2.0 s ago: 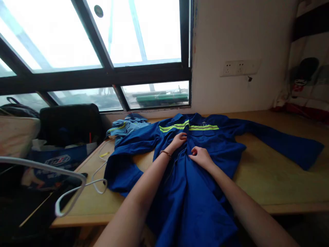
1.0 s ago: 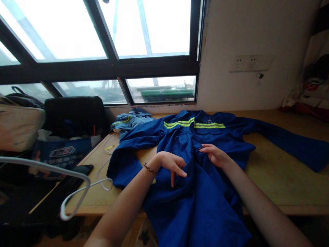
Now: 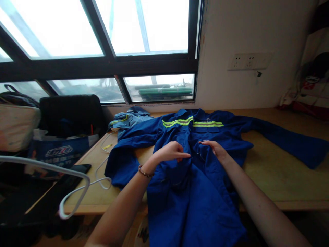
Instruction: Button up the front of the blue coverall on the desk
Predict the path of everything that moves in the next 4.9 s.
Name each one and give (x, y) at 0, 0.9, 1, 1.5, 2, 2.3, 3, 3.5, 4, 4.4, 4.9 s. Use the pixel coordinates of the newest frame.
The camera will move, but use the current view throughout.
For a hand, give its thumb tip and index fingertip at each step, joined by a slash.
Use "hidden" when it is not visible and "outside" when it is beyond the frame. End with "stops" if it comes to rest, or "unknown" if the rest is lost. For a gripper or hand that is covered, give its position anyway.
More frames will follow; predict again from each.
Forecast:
left hand: (192, 157)/(183, 161) (189, 154)/(187, 155) (189, 148)/(187, 149) (192, 146)/(190, 147) (193, 148)/(191, 148) (194, 147)/(192, 150) (190, 146)/(187, 146) (190, 147)/(187, 144) (190, 147)/(185, 144) (190, 145)/(187, 143) (179, 151)/(177, 142)
right hand: (202, 144)/(199, 143) (201, 145)/(197, 144) (200, 146)/(196, 145) (198, 146)/(195, 146) (196, 148)/(196, 148) (194, 150)/(194, 151) (192, 150)/(191, 143) (192, 150)/(190, 141) (192, 150)/(190, 139) (192, 150)/(190, 141) (194, 168)/(198, 165)

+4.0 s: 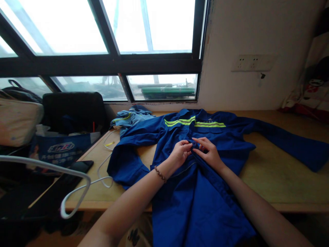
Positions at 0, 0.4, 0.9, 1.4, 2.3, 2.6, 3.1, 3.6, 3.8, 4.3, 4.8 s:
blue coverall with reflective stripes: (195, 159) (196, 159) (194, 158) (192, 148) (188, 157) (186, 164) (196, 167) (205, 171) (199, 159) (195, 140) (193, 138)
left hand: (193, 146)/(189, 143) (193, 145)/(190, 142) (181, 150)/(180, 141) (176, 139)/(176, 132) (135, 214)/(130, 205) (89, 222)/(90, 208) unknown
right hand: (195, 150)/(194, 138) (195, 149)/(194, 141) (197, 167)/(201, 164) (209, 141)/(209, 140) (224, 190)/(220, 190) (235, 181)/(234, 181) unknown

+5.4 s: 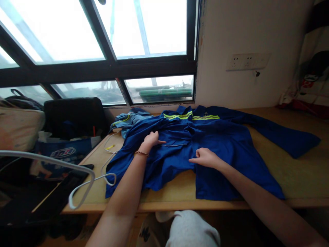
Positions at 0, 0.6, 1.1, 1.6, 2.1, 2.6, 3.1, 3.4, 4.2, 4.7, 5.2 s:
left hand: (166, 143)/(158, 137) (186, 156)/(192, 156) (200, 162)/(196, 160) (193, 145)/(191, 144) (193, 144)/(191, 144) (193, 144)/(191, 146) (191, 145)/(187, 141) (190, 147)/(185, 141) (185, 143)/(183, 136) (188, 150)/(187, 137) (203, 169)/(202, 163)
right hand: (192, 160)/(199, 160) (208, 141)/(200, 142) unknown

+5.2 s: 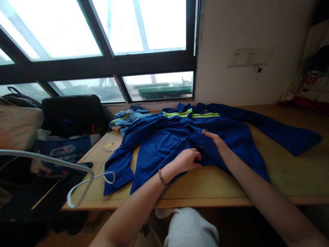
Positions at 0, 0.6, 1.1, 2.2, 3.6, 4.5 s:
left hand: (202, 167)/(201, 161) (197, 167)/(193, 160) (197, 153)/(193, 151) (191, 144)/(190, 144) (191, 143)/(189, 143) (190, 147)/(187, 140)
right hand: (202, 132)/(197, 134) (199, 134)/(196, 138) (195, 138)/(193, 142) (196, 137)/(194, 141) (191, 146)/(192, 145) (192, 141)/(193, 144)

